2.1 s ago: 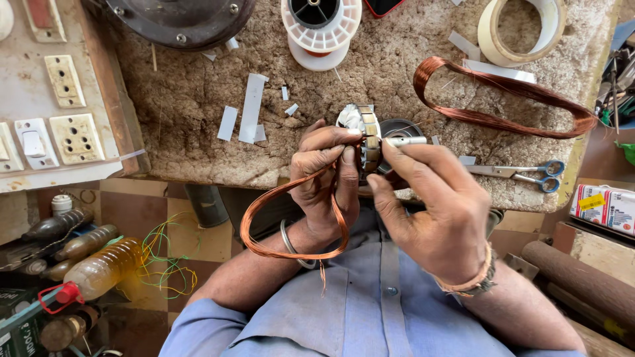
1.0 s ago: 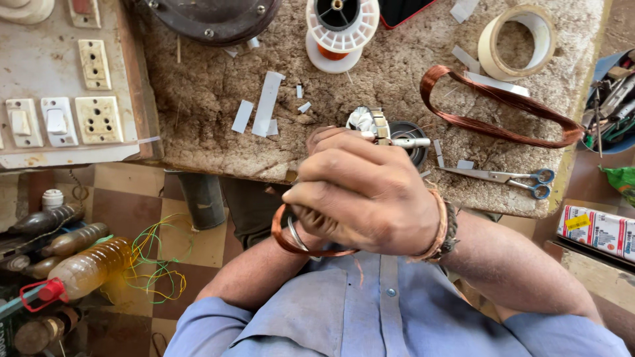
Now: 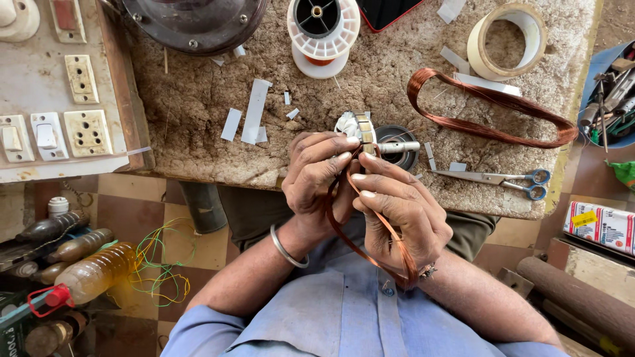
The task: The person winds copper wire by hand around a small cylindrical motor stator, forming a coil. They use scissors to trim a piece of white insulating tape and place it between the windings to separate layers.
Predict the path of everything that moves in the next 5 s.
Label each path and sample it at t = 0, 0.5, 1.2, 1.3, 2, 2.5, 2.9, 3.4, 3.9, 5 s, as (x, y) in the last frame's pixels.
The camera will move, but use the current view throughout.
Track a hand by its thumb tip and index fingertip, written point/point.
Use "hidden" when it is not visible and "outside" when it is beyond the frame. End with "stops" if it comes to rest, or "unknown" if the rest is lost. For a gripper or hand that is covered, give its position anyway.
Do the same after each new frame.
small copper wire coil: (371, 223) (370, 226) (379, 213) (378, 214) (386, 209) (388, 210) (386, 213) (391, 211) (390, 205) (386, 204)
left hand: (362, 164)/(346, 157) (357, 173)/(356, 149) (358, 172)/(361, 150) (357, 173)/(363, 152) (346, 177)/(359, 165) (349, 181)/(357, 170) (351, 179)/(357, 167) (347, 183)/(357, 173) (352, 175)/(360, 164) (345, 182)/(354, 173)
right hand: (357, 192)/(369, 193) (357, 192)/(372, 192) (375, 194)/(388, 191) (374, 192)/(388, 190) (385, 185)/(396, 182) (373, 185)/(382, 172) (386, 186)/(375, 173) (388, 184)/(379, 174) (396, 173)/(384, 169) (387, 174)/(382, 171)

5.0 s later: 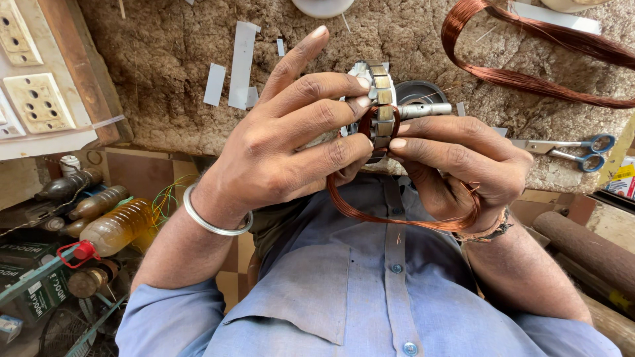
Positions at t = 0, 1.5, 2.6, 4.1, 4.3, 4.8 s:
small copper wire coil: (402, 186) (414, 175) (413, 181) (404, 150) (403, 151) (397, 149)
left hand: (350, 158)/(362, 148) (371, 136)/(359, 121) (369, 113)/(356, 112) (369, 127)/(362, 114) stops
right hand: (404, 146)/(399, 144) (406, 141)/(406, 127) (402, 145)/(409, 129) (404, 110)/(420, 87) (403, 114)/(421, 89) (402, 115)/(420, 87)

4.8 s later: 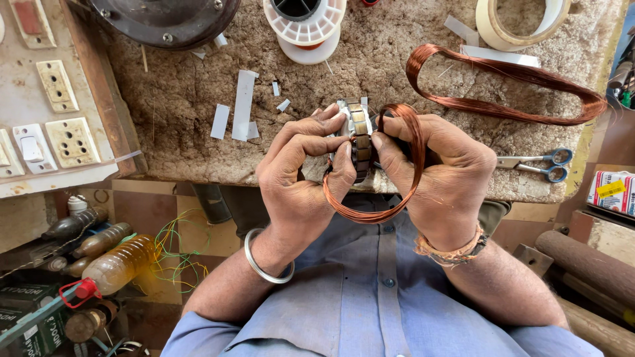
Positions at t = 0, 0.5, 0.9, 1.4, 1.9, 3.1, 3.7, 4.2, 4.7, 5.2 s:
small copper wire coil: (377, 171) (376, 172) (364, 177) (348, 174) (303, 151) (330, 153) (360, 147) (358, 136) (344, 142) (354, 140)
left hand: (352, 150)/(344, 142) (369, 150)/(345, 101) (365, 140)/(360, 119) (358, 190)/(332, 151) (245, 142)/(246, 121) (311, 138)/(313, 131) (352, 144)/(355, 130) (346, 142)/(342, 133) (346, 146)/(341, 138) (349, 147)/(351, 133)
right hand: (379, 142)/(391, 119) (380, 149)/(383, 127) (372, 148)/(382, 126) (381, 144)/(380, 124) (379, 142)/(381, 124) (378, 148)/(380, 126) (377, 147)/(385, 127) (380, 144)/(384, 127) stops

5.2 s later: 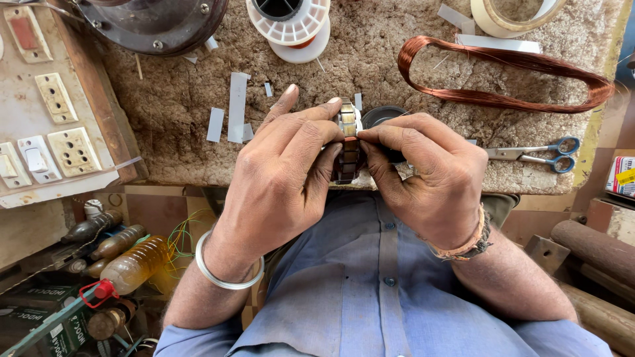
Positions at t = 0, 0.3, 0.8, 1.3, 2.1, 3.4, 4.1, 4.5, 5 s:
small motor stator with shaft: (347, 142) (349, 144) (351, 142) (351, 142) (351, 140) (349, 136) (354, 132) (339, 127) (338, 127)
small copper wire coil: (342, 141) (347, 141) (350, 139) (351, 141) (348, 140) (317, 146) (320, 153) (305, 156) (313, 159)
left hand: (337, 147)/(337, 134) (341, 145)/(336, 134) (341, 141)/(337, 130) (344, 144)/(342, 136) (342, 140)/(339, 128) (338, 137)/(326, 127) (342, 146)/(335, 136) (330, 135)/(322, 126) (334, 142)/(328, 124)
right hand: (370, 146)/(369, 129) (370, 147)/(372, 129) (369, 146)/(375, 131) (367, 148)/(374, 133) (368, 142)/(375, 133) (365, 147)/(372, 134) (394, 180)/(363, 155) (384, 171)/(348, 151) (394, 150)/(360, 142)

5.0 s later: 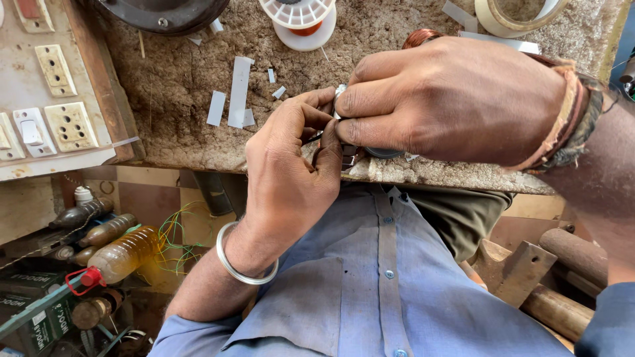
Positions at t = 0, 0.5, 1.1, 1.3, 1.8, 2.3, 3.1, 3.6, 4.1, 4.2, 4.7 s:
small motor stator with shaft: (340, 109) (340, 110) (338, 116) (334, 115) (332, 120) (334, 131) (313, 115) (319, 114) (325, 117) stops
small copper wire coil: (314, 141) (310, 136) (308, 132) (309, 131) (310, 128) (317, 151) (309, 153) (309, 153) (278, 159) (280, 160) (284, 157)
left hand: (335, 125)/(330, 106) (335, 127)/(330, 114) (330, 127)/(323, 114) (329, 126)/(325, 112) (326, 131)/(321, 115) (322, 132)/(314, 114) (305, 140)/(299, 115) (315, 145)/(307, 122) (305, 182)/(270, 168) (301, 170)/(271, 171) (291, 152)/(281, 146)
right hand: (393, 135)/(360, 126) (394, 153)/(378, 140) (396, 161)/(376, 145) (404, 158)/(378, 142) (392, 168)/(378, 149) (352, 142)/(303, 112) (329, 137)/(309, 107) (329, 145)/(309, 113) (326, 140)/(315, 120) (325, 140)/(317, 123) (327, 142)/(319, 125)

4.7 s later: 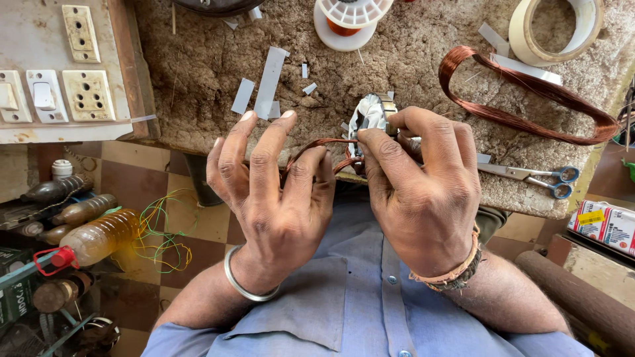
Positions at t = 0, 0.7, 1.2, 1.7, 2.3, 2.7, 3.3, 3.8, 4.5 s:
left hand: (326, 155)/(315, 147) (306, 125)/(307, 122) (277, 128)/(280, 121) (317, 166)/(331, 146) (320, 163)/(304, 146) (315, 155)/(308, 143) (261, 170)/(266, 171) (235, 151)/(242, 153) (199, 175)/(218, 183)

